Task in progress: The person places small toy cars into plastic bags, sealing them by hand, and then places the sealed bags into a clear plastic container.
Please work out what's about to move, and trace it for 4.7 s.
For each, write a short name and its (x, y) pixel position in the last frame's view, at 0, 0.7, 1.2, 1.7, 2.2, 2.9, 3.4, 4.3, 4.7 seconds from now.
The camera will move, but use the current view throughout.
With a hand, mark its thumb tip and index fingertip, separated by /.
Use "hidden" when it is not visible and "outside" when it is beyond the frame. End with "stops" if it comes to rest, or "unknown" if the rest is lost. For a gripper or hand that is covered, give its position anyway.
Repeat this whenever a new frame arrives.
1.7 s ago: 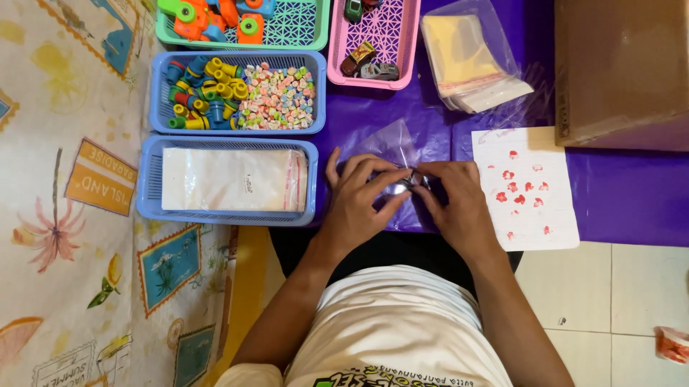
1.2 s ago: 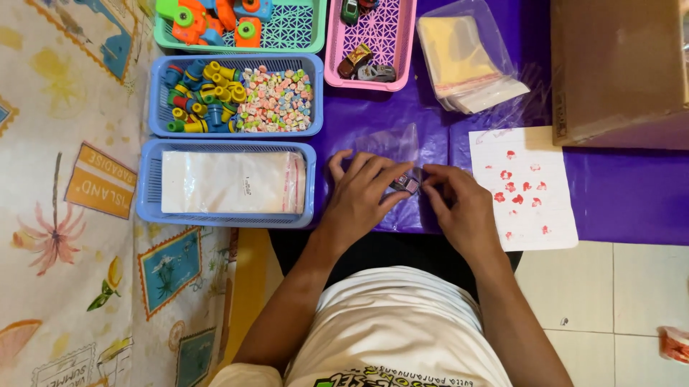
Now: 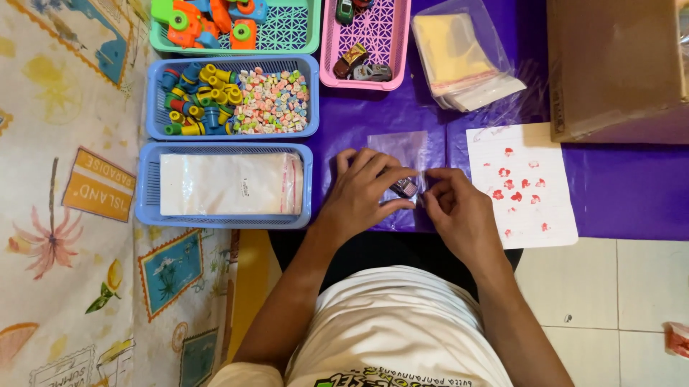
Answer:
small dark and pink toy car: (404, 187) (407, 191) (405, 174) (408, 169) (412, 171) (411, 162) (405, 162) (402, 150) (403, 148)
small clear plastic bag: (399, 169) (403, 172) (413, 169) (414, 170) (414, 168) (411, 169) (405, 170) (400, 173) (405, 168)
left hand: (416, 207)/(411, 175) (409, 201)/(409, 180) (414, 192)/(415, 149) (410, 189)/(408, 146) (400, 189)/(397, 146) (405, 191)/(396, 137) (404, 194)/(394, 135) (404, 199)/(390, 129) (407, 195)/(387, 131)
right hand: (428, 198)/(429, 175) (426, 203)/(431, 168) (424, 204)/(432, 163) (426, 204)/(437, 159) (433, 194)/(447, 160) (428, 176)/(431, 143) (417, 173)/(411, 143) (417, 160)/(414, 150) (421, 186)/(428, 166)

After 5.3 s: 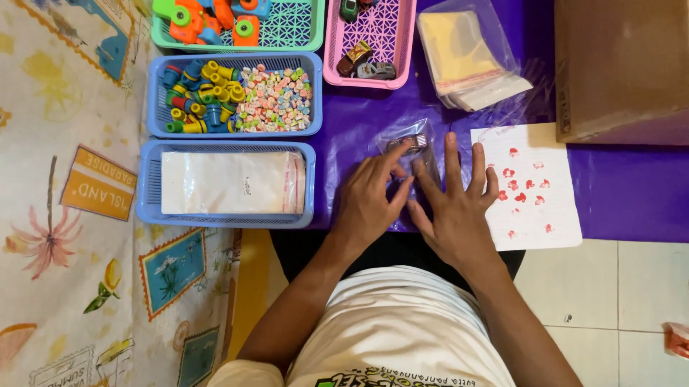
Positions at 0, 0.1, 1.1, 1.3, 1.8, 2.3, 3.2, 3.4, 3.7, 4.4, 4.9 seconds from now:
small dark and pink toy car: (407, 144) (407, 144) (413, 145) (414, 144) (413, 145) (415, 145) (404, 150) (410, 157) (416, 175) (429, 195) (420, 208)
small clear plastic bag: (409, 157) (409, 157) (413, 152) (415, 152) (413, 150) (422, 166) (420, 163) (435, 153) (433, 162) (433, 179) (423, 188)
left hand: (412, 177)/(410, 141) (411, 176)/(413, 144) (416, 175)/(424, 165) (419, 177)/(427, 169) (422, 179)/(426, 166) (413, 149)/(403, 123) (411, 161)/(405, 139) (409, 165)/(407, 142) (414, 182)/(404, 155) (407, 181)/(406, 151) (402, 179)/(405, 169)
right hand: (410, 198)/(416, 163) (416, 200)/(416, 162) (436, 209)/(419, 154) (435, 208)/(417, 150) (432, 214)/(419, 156) (465, 208)/(454, 181) (469, 186)/(484, 162) (467, 186)/(481, 152) (455, 173)/(473, 161) (463, 183)/(468, 190) (460, 183)/(460, 187)

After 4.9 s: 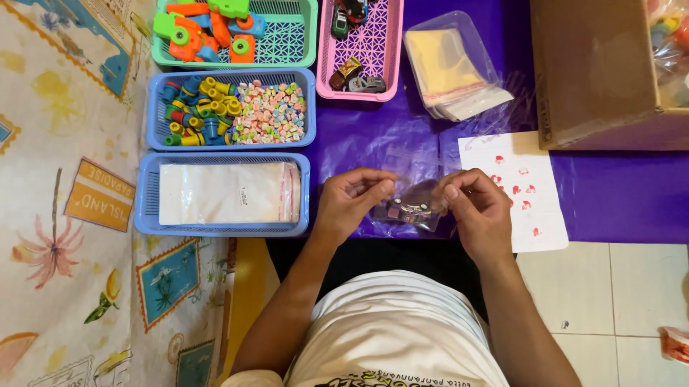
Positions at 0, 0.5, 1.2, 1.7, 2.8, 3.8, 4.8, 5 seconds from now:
small clear plastic bag: (412, 193) (411, 197) (411, 193) (409, 196) (411, 193) (407, 199) (406, 213) (406, 212)
left hand: (392, 185)/(395, 176) (389, 191)/(389, 182) (387, 190)/(388, 177) (387, 183)/(387, 179) (388, 182)/(391, 170) (397, 187)/(397, 177) (403, 201)/(408, 199) (404, 201)/(409, 197)
right hand: (447, 188)/(447, 192) (442, 189)/(443, 192) (440, 188)/(442, 186) (440, 187)/(442, 191) (444, 188)/(445, 192) (419, 204)/(420, 196) (420, 192)/(418, 196) (421, 192)/(423, 195)

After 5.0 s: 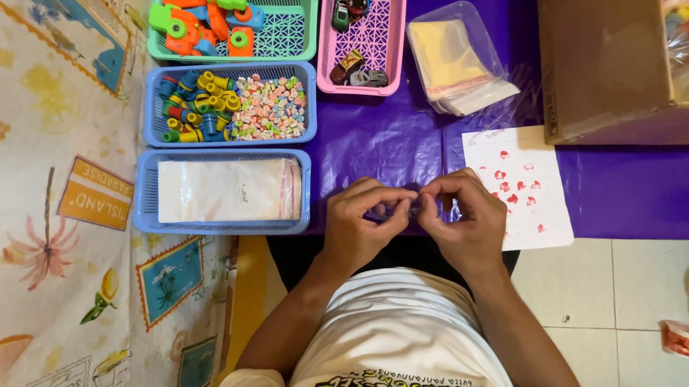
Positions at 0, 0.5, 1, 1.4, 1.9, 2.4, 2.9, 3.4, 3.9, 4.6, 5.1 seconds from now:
small dark and pink toy car: hidden (394, 203) (393, 198) (395, 197) (397, 199) (394, 201) (396, 202) (400, 201) (402, 198) (408, 201) (410, 202)
small clear plastic bag: (409, 210) (401, 192) (399, 183) (400, 181) (402, 183) (395, 184) (398, 184) (403, 184) (405, 185) (410, 188) (410, 189)
left hand: (407, 199)/(412, 195) (385, 180)/(390, 170) (373, 161)/(375, 153) (369, 159)/(373, 150) (375, 162)/(378, 152) (381, 173)/(375, 153) (371, 167)/(373, 160) (377, 166)/(376, 158) (385, 157)/(386, 149) (386, 163)/(391, 155) (381, 167)/(389, 160)
right hand: (424, 190)/(427, 193) (458, 174)/(462, 174) (503, 131)/(503, 134) (509, 112)/(501, 107) (477, 148)/(483, 127) (433, 165)/(435, 156) (420, 166)/(427, 152) (431, 167)/(431, 159) (436, 164)/(436, 156) (437, 169)/(436, 159) (442, 170)/(433, 163)

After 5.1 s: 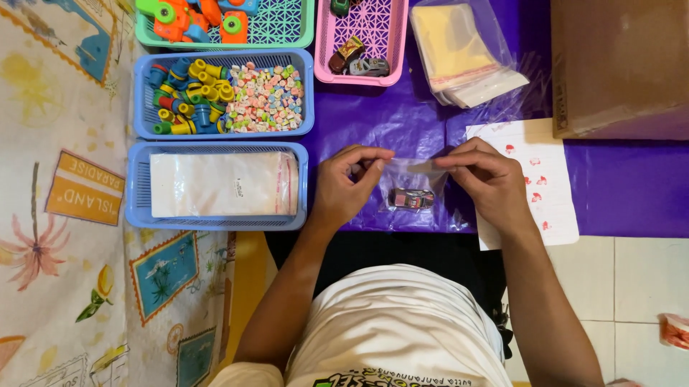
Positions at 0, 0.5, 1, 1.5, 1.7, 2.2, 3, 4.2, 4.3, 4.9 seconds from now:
left hand: (382, 163)/(390, 155) (395, 165)/(391, 150) (394, 164)/(390, 149) (392, 164)/(387, 148) (392, 163)/(387, 147) (390, 162)/(380, 137) (410, 175)/(394, 135) (404, 170)/(390, 131) (404, 173)/(389, 131) (429, 187)/(405, 125)
right hand: (446, 166)/(437, 159) (447, 167)/(435, 161) (448, 169)/(432, 162) (455, 172)/(433, 165) (442, 172)/(432, 164) (434, 174)/(430, 165) (437, 174)/(441, 150) (417, 184)/(423, 147) (420, 177)/(424, 153) (427, 179)/(427, 156)

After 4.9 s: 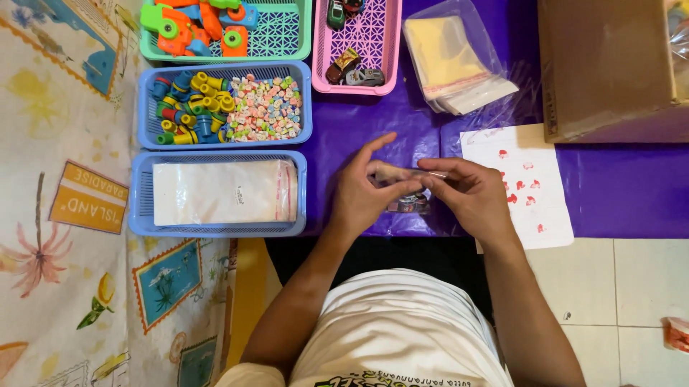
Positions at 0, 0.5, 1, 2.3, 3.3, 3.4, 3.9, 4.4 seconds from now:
left hand: (424, 191)/(400, 132) (394, 172)/(374, 124) (404, 178)/(382, 124) (401, 177)/(375, 125) (406, 184)/(380, 126) (407, 186)/(381, 127) (393, 177)/(364, 121) (401, 182)/(376, 126)
right hand: (423, 183)/(422, 161) (431, 181)/(428, 160) (415, 190)/(422, 154) (408, 184)/(414, 155) (433, 182)/(423, 148) (413, 193)/(418, 151) (453, 181)/(458, 147) (421, 188)/(424, 168)

